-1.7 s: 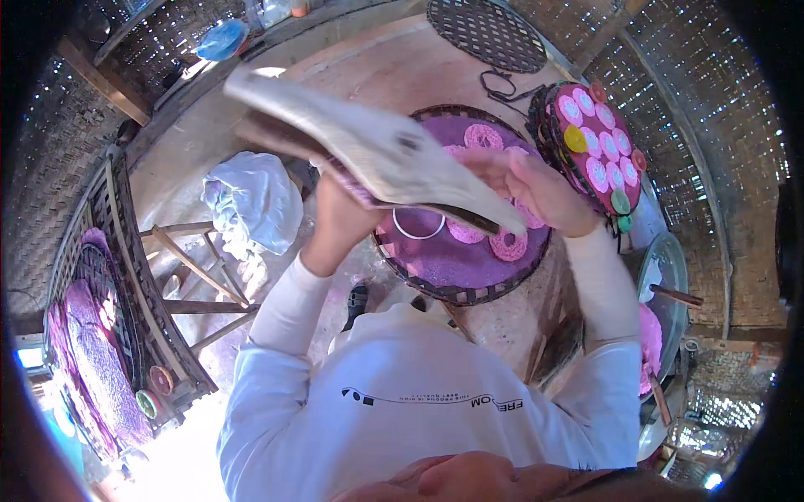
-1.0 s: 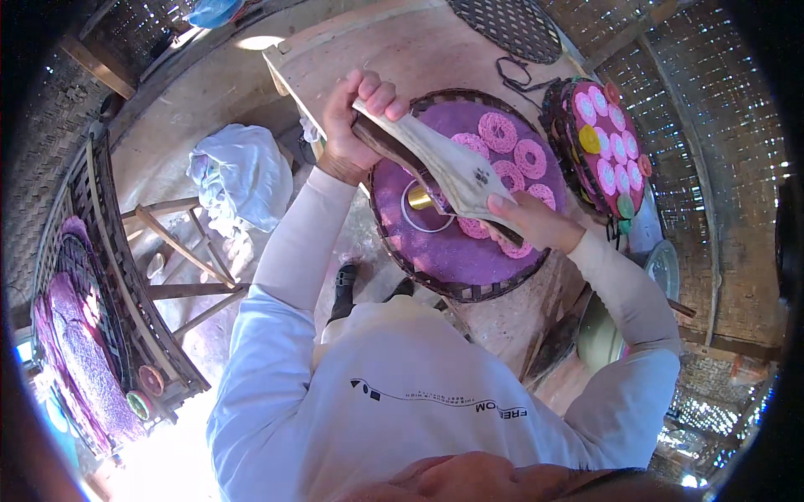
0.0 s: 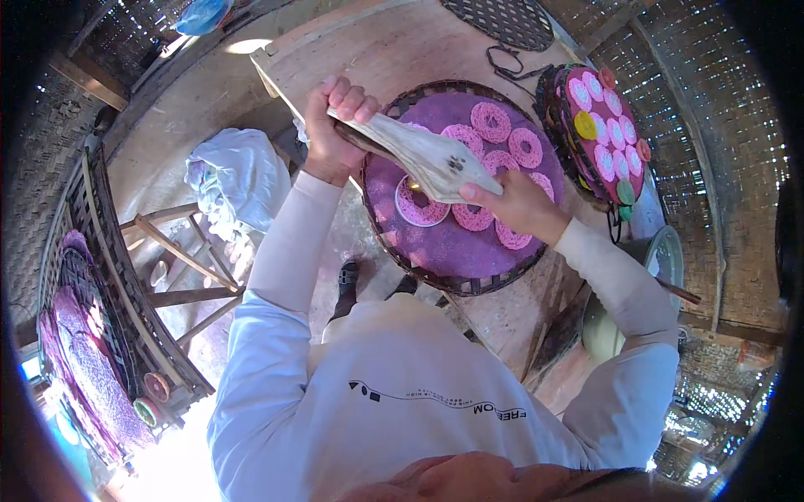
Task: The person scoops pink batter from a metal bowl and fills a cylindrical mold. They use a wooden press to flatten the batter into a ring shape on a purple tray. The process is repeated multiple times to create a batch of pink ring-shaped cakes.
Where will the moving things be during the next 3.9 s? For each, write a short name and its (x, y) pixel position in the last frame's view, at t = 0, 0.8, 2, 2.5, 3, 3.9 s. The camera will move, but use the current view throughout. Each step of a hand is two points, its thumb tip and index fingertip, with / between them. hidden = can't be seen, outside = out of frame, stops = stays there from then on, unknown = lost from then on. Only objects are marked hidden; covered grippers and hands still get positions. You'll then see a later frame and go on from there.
pale wooden press handle with white plunger: (433, 159) (436, 133) (298, 134) (349, 146) (557, 318) (613, 207)
wooden press handle with brass cylinder mold: (412, 179) (390, 128) (291, 170) (373, 202) (512, 263) (484, 291)
white plastic ring: (422, 201) (422, 201) (453, 216) (461, 244) stops
left hand: (333, 77)/(330, 107) (440, 167)/(439, 127) (322, 158)/(320, 154) (386, 162)/(373, 132) (529, 295)/(568, 268) (571, 282)/(575, 237)
right hand: (465, 193)/(493, 206) (485, 177)/(459, 187) (450, 248)/(481, 178) (473, 259)/(521, 222) (697, 203)/(692, 171) (647, 248)/(643, 239)

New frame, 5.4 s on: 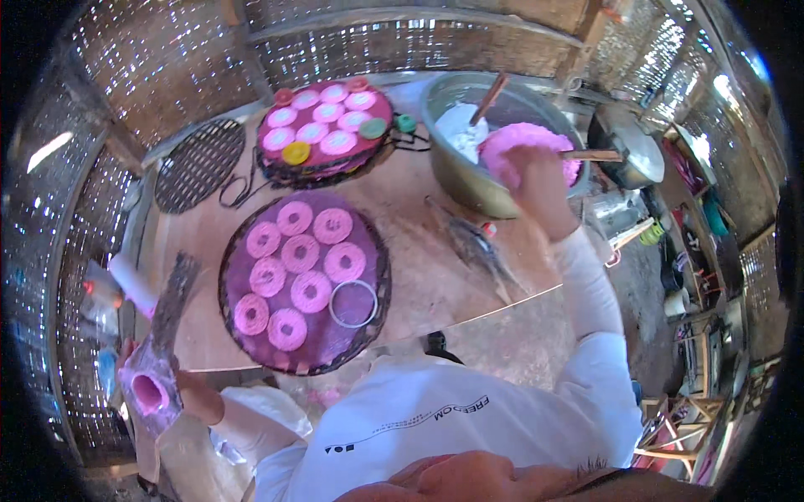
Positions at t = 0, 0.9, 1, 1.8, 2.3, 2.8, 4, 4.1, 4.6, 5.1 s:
pale wooden press handle with white plunger: (144, 301) (327, 176) (331, 174) (309, 196) (385, 112) (336, 112) (412, 168) (424, 190) (466, 223) (449, 204)
wooden press handle with brass cylinder mold: (153, 376) (311, 229) (320, 224) (298, 262) (401, 156) (390, 163) (297, 160) (301, 175) (280, 206) (334, 264)
wooden-handled spatula for pink batter: (580, 156) (567, 125) (543, 126) (552, 172) (529, 150) (495, 172) (575, 161) (578, 154) stops
left hand: (154, 354)/(136, 347) (299, 197)/(284, 182) (310, 193)/(295, 176) (296, 224)/(280, 215) (432, 159)/(386, 120) (402, 150)/(389, 120) (341, 156)/(322, 135) (349, 170)/(329, 140) (315, 197)/(305, 176) (338, 251)/(322, 232)
right hand: (501, 174)/(504, 166) (536, 148)/(534, 146) (521, 152)/(519, 150) (532, 188)/(520, 188) (547, 156)/(529, 165) (475, 186)/(458, 158) (562, 153)/(563, 157) (550, 151)/(551, 155) (500, 184)/(429, 213) (456, 196)/(431, 189)

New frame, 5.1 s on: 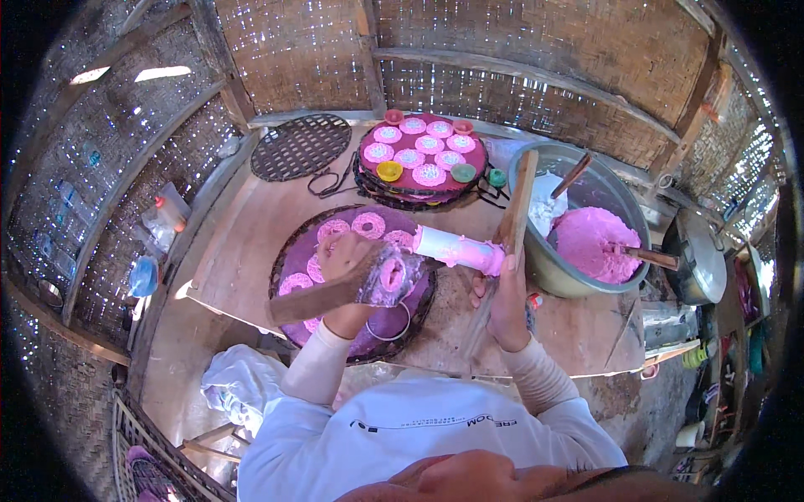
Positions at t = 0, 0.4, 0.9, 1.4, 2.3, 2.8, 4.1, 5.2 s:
pale wooden press handle with white plunger: (500, 260) (496, 254) (465, 260) (399, 268) (377, 289) (390, 286) (355, 257) (254, 295)
wooden press handle with brass cylinder mold: (383, 276) (388, 278) (399, 299) (383, 289) (364, 309) (385, 312) (342, 283) (264, 321)
white plastic ring: (388, 320) (388, 320) (388, 320) (388, 320) (388, 320) (388, 320) (388, 320) (354, 345)
left hand: (392, 267)/(384, 246) (402, 277)/(390, 250) (411, 312)/(404, 297) (409, 312)/(397, 279) (282, 265)/(293, 275) (306, 265)/(315, 277) (374, 289)/(361, 263) (288, 317)/(272, 302)
right hand: (507, 255)/(490, 243) (481, 273)/(504, 209) (453, 300)/(463, 214) (434, 296)/(419, 286) (415, 285)/(433, 315) (424, 281)/(452, 306) (419, 272)/(404, 282) (370, 365)/(342, 306)

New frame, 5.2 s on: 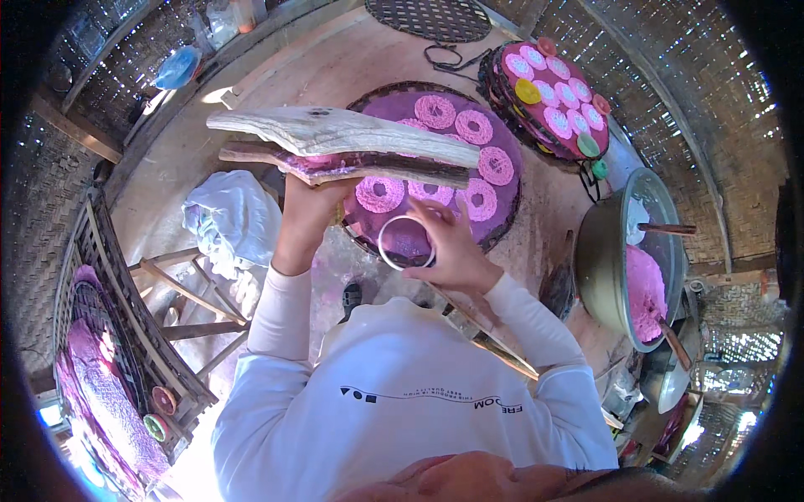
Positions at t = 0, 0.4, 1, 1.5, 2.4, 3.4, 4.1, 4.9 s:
pale wooden press handle with white plunger: (329, 129) (322, 132) (438, 185) (403, 201) (393, 207) (313, 151) (306, 140) (287, 119)
wooden press handle with brass cylinder mold: (324, 167) (320, 168) (405, 211) (385, 224) (376, 229) (295, 191) (298, 172) (282, 147)
white plastic ring: (407, 243) (403, 234) (399, 237) (399, 237) (399, 237) (397, 240) (401, 235) (423, 227)
left hand: (361, 177)/(348, 148) (356, 178)/(344, 149) (261, 78)/(327, 65) (297, 119)/(305, 153) (293, 134)/(295, 164) (340, 175)/(324, 150) (327, 163)/(316, 142) (307, 139)/(304, 131)
right hand: (410, 273)/(419, 194) (413, 245)/(427, 184) (493, 221)/(479, 254) (444, 216)/(458, 252) (432, 222)/(471, 245) (387, 245)/(382, 220) (399, 247)/(394, 232) (428, 256)/(454, 180)

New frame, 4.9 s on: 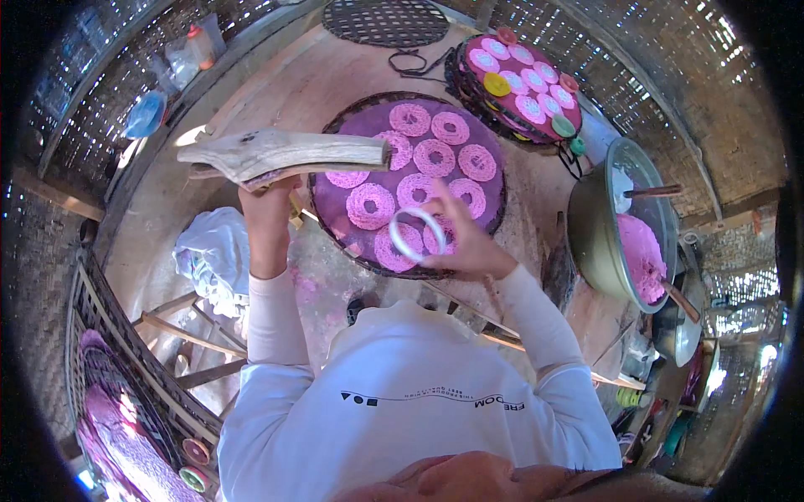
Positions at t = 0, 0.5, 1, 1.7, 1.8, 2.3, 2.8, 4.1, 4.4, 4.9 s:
pale wooden press handle with white plunger: (266, 153) (355, 175) (595, 265) (704, 331) (701, 291) (636, 145) (576, 112) (619, 140) (634, 152) (645, 159)
wooden press handle with brass cylinder mold: (266, 182) (389, 210) (536, 250) (525, 215) (531, 232) (591, 193) (549, 167) (605, 188) (620, 196) (630, 212)
white plastic ring: (417, 236) (511, 275) stops
wooden-handled spatula for pink batter: (675, 295) (675, 295) (675, 295) (675, 292) (675, 291) (675, 289) (699, 264) (685, 289) (690, 288) (683, 306)
left hand: (290, 170)/(285, 163) (382, 177)/(370, 156) (543, 249)/(559, 233) (527, 252)/(537, 224) (534, 251)/(545, 224) (605, 163)/(620, 137) (559, 124)/(556, 86) (623, 174)/(605, 138) (640, 198)/(630, 163) (636, 202)/(643, 182)
right hand: (429, 264)/(441, 185) (517, 266)/(550, 229) (681, 173)/(659, 147) (742, 330)/(743, 325) (742, 315)/(740, 311) (661, 272)/(666, 271) (684, 272)/(684, 271) (680, 306)/(675, 296) (681, 305)/(676, 291) (649, 289)/(663, 263)

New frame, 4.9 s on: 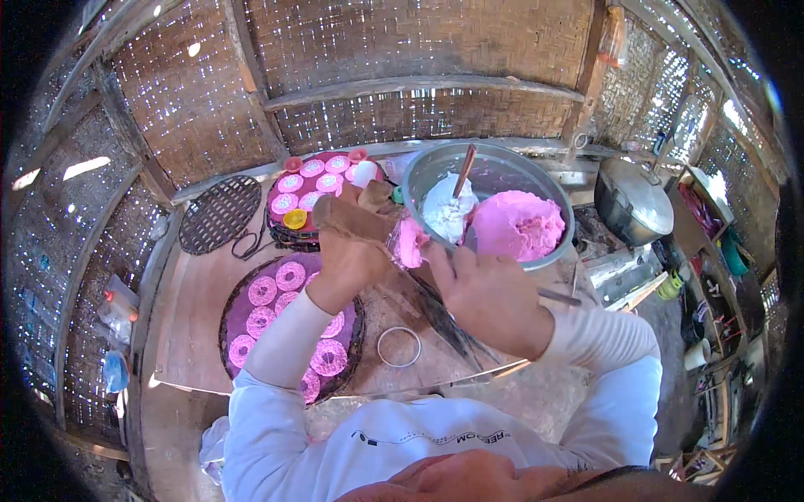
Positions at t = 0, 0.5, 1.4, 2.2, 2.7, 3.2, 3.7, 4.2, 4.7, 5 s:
pale wooden press handle with white plunger: (371, 191) (354, 186) (328, 176) (360, 307) (400, 305) (276, 369) (187, 305) (175, 303) (185, 305) (162, 322)
wooden press handle with brass cylinder mold: (400, 238) (394, 213) (360, 194) (272, 261) (297, 318) (284, 377) (193, 339) (186, 324) (194, 322) (167, 340)
wooden-handled spatula for pink batter: (484, 270) (452, 235) (437, 266) (547, 237) stops
dark wooden press with red nozzle: (446, 324) (446, 324) (446, 324) (446, 324) (446, 324) (446, 324) (446, 324) (459, 311) (361, 311) (278, 349)
left hand: (397, 227)/(387, 208) (390, 198)/(376, 202) (357, 191)/(330, 181) (276, 289)/(284, 254) (326, 317)/(307, 294) (308, 391)/(292, 363) (206, 344)/(203, 336) (196, 326)/(193, 325) (188, 307)/(171, 307) (184, 293)/(212, 277)
right hand: (459, 281)/(448, 250) (476, 267)/(478, 248) (479, 287)/(473, 271) (425, 269)/(357, 305) (424, 294)/(405, 257) (307, 400)/(299, 311) (372, 334)/(391, 287) (458, 338)/(480, 312) (384, 327)/(367, 345) (320, 354)/(325, 371)

